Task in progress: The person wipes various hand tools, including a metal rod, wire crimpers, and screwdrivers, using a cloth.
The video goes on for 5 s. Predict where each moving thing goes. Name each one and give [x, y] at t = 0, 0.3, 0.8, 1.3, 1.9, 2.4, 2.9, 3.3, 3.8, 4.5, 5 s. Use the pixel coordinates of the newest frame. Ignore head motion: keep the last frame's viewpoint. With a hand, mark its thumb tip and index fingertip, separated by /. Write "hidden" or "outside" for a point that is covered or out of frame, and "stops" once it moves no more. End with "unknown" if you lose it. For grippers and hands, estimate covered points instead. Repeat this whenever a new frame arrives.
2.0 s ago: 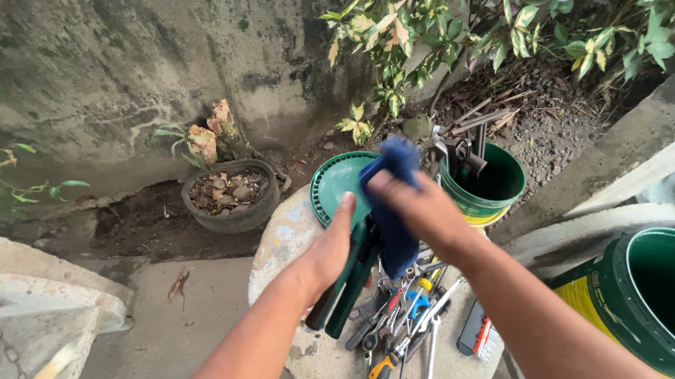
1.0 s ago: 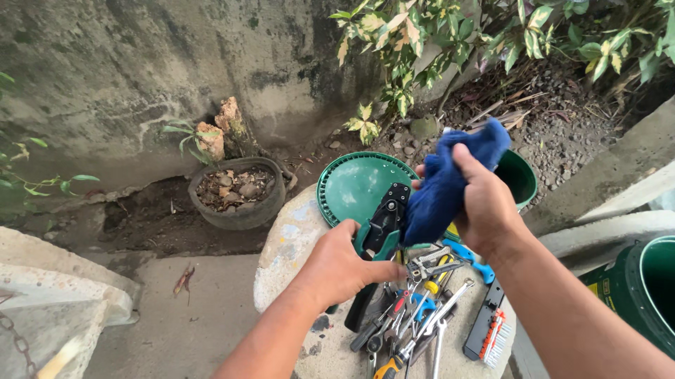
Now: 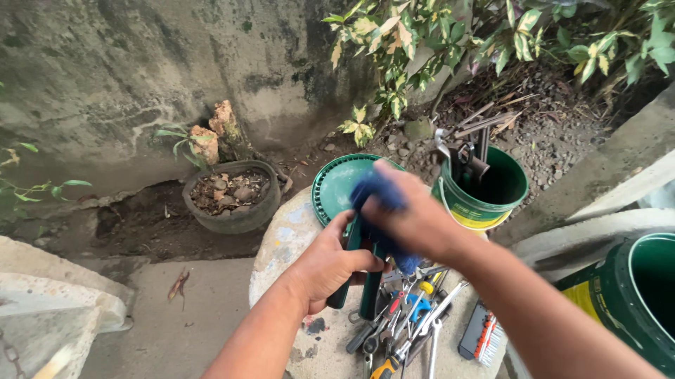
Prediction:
blue cloth: [380, 200] [375, 187] [367, 233] [372, 229] [356, 210] [354, 198] [353, 194] [383, 195] [383, 203] [396, 208] [406, 198]
green-handled wire crimper: [364, 244] [362, 239] [355, 253] [356, 251] [316, 193] [318, 214] [303, 198] [325, 186] [313, 187] [324, 189] [324, 200]
left hand: [378, 263]/[364, 214] [378, 253]/[375, 212] [333, 205]/[370, 225] [331, 206]/[367, 224] [314, 188]/[318, 183] [318, 178]/[325, 186] [288, 169]/[311, 177] [303, 153]/[330, 167] [334, 163]/[329, 164] [340, 197]/[328, 158] [306, 169]/[333, 173]
right hand: [384, 193]/[380, 188] [370, 197]/[397, 164] [370, 251]/[367, 232] [372, 242]/[371, 225] [358, 197]/[351, 204] [349, 207]/[352, 196] [360, 197]/[358, 196] [373, 204]/[383, 182] [376, 177]/[360, 177] [401, 180]/[397, 182] [405, 181]/[400, 183]

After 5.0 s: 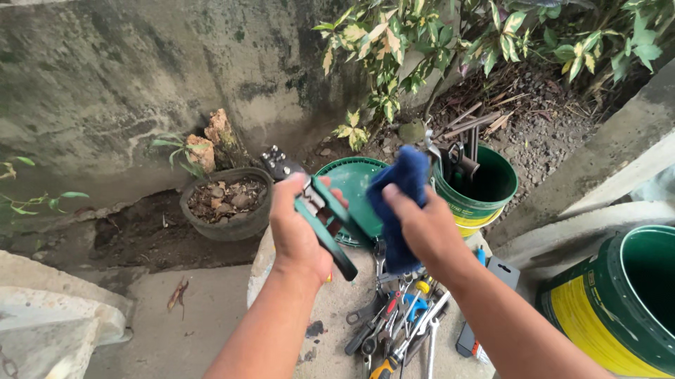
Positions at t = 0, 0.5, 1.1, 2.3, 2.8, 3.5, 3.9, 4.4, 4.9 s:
blue cloth: [397, 200] [348, 228] [347, 225] [349, 191] [402, 196] [392, 198] [338, 203] [369, 231] [370, 245]
green-handled wire crimper: [315, 205] [298, 208] [303, 205] [349, 254] [350, 249] [342, 239] [313, 214] [298, 195] [312, 192]
left hand: [296, 176]/[323, 179] [262, 192]/[311, 188] [274, 185]/[313, 173] [343, 206]/[372, 230] [338, 201]/[376, 241] [327, 194]/[360, 219] [286, 171]/[327, 183] [257, 153]/[286, 160] [287, 145]/[303, 154]
right hand: [394, 184]/[390, 186] [320, 267]/[327, 220] [323, 260]/[333, 223] [344, 210]/[355, 159] [410, 156]/[393, 170] [395, 160]/[386, 172] [327, 215]/[335, 200] [373, 191]/[353, 217] [382, 180]/[355, 203]

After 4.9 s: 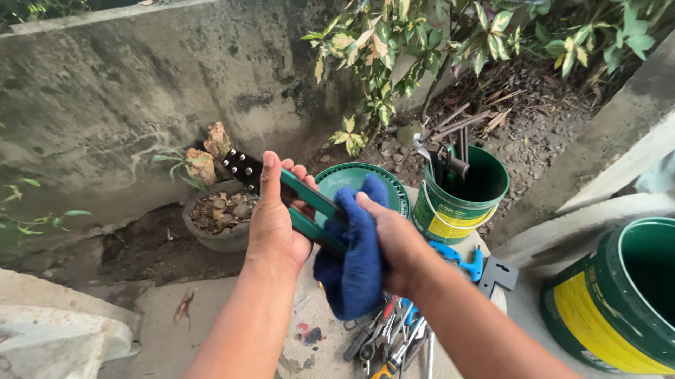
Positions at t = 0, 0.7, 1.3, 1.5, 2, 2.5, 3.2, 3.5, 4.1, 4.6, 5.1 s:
blue cloth: [355, 253] [418, 241] [495, 239] [530, 235] [530, 219] [508, 196] [510, 189] [506, 191] [459, 195] [426, 215] [443, 243]
green-handled wire crimper: [295, 202] [386, 207] [453, 208] [479, 199] [494, 191] [492, 184] [464, 175] [469, 189] stops
left hand: [266, 158]/[286, 165] [346, 182]/[358, 171] [429, 195]/[436, 206] [474, 206]/[475, 216] [496, 223]/[497, 200] [484, 202]/[469, 189] [451, 187]/[444, 196] [433, 185]/[422, 182] [352, 215]/[350, 216] [327, 248]/[330, 249] [372, 265]/[372, 269]
right hand: [363, 187]/[339, 211] [412, 191]/[391, 211] [481, 219]/[467, 217] [514, 214]/[506, 208] [520, 194]/[519, 192] [502, 171]/[495, 180] [505, 165]/[494, 174] [500, 167]/[489, 176] [451, 173]/[442, 178] [419, 191]/[411, 198] [443, 218]/[432, 224]

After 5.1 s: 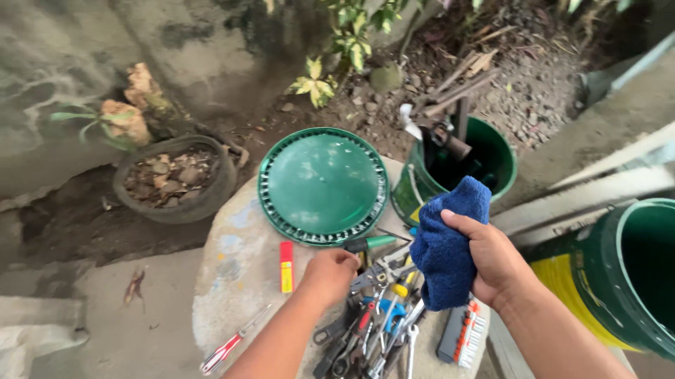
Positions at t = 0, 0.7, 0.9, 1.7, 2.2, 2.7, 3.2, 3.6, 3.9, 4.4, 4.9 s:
blue cloth: [446, 245] [499, 297] [501, 308] [490, 325] [478, 341] [477, 364] [495, 378] [490, 377] [482, 375] [478, 370] [487, 341]
yellow and black screwdriver: [400, 290] [400, 290] [400, 290] [400, 290] [400, 290] [400, 290] [400, 290] [400, 290] [400, 290] [405, 283] [427, 300]
left hand: [355, 259]/[354, 263] [399, 298]/[385, 291] [394, 295]/[382, 286] [388, 290]/[380, 283] [391, 291]/[384, 279] [405, 301]/[396, 289] [405, 291]/[386, 283] [390, 290]/[388, 283] [400, 289]/[384, 283] [403, 287]/[386, 290] [423, 299]/[416, 304]
right hand: [447, 214]/[432, 218] [502, 264]/[488, 271] [502, 277]/[488, 283] [490, 291]/[476, 300] [482, 306]/[467, 313] [490, 324]/[469, 327] [509, 337]/[480, 339] [505, 337]/[477, 340] [494, 334]/[468, 340] [493, 331]/[470, 330] [495, 320]/[480, 311]

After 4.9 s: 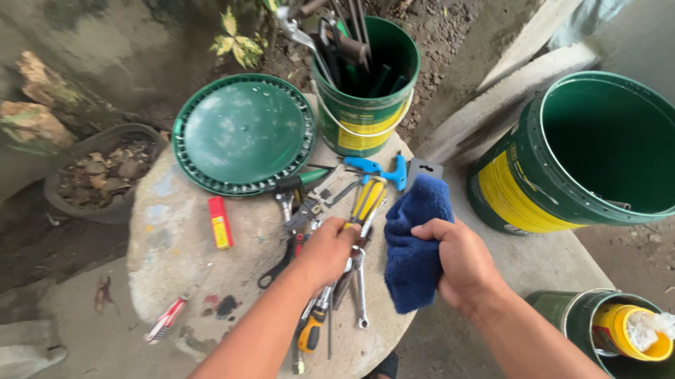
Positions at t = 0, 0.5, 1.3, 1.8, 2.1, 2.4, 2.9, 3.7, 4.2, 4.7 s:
blue cloth: [413, 246] [401, 209] [397, 153] [334, 218] [351, 174] [322, 184] [331, 186] [303, 214] [300, 175] [280, 178]
yellow and black screwdriver: [353, 224] [337, 218] [332, 213] [284, 240] [297, 172] [268, 193] [265, 206] [218, 198] [211, 202] [175, 200]
left hand: [358, 228]/[357, 237] [352, 219]/[362, 215] [350, 212]/[346, 206] [305, 263]/[293, 245] [271, 161]/[253, 130] [282, 165]/[303, 184] [294, 162]/[308, 197] [218, 125]/[232, 154] [184, 130]/[213, 144] [112, 116]/[164, 165]
right hand: [417, 224]/[404, 220] [472, 163]/[389, 158] [378, 120]/[389, 122] [336, 295]/[322, 214] [318, 228]/[345, 190] [315, 228]/[334, 190] [311, 250]/[311, 212] [283, 280]/[281, 242] [268, 218]/[284, 197] [261, 211]/[279, 194]

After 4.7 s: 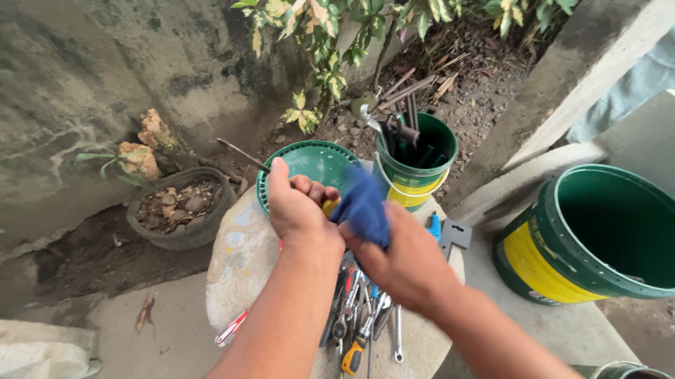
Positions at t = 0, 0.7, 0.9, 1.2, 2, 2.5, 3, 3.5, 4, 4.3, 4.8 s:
blue cloth: [364, 208] [395, 220] [350, 234] [381, 216] [360, 246] [374, 280] [376, 234] [384, 239] [401, 200] [422, 219] [444, 188]
yellow and black screwdriver: [330, 207] [342, 211] [317, 207] [338, 219] [337, 219] [331, 222] [323, 215] [347, 188] [390, 222] [397, 240] [417, 227]
left hand: [272, 159]/[295, 191] [291, 149]/[307, 191] [268, 156]/[287, 195] [291, 159]/[303, 203] [309, 144]/[309, 194] [285, 150]/[293, 199] [280, 156]/[289, 196] [368, 204]/[366, 208] [381, 257]/[376, 236] [405, 269]/[390, 267] [405, 279]/[402, 273]
right hand: [353, 226]/[358, 220] [382, 202]/[371, 226] [336, 270]/[355, 210] [364, 225]/[375, 236] [332, 274]/[349, 241] [367, 222]/[346, 259] [355, 238]/[362, 244] [392, 214]/[369, 235] [394, 190]/[379, 202] [425, 182]/[412, 200] [469, 141]/[446, 155]

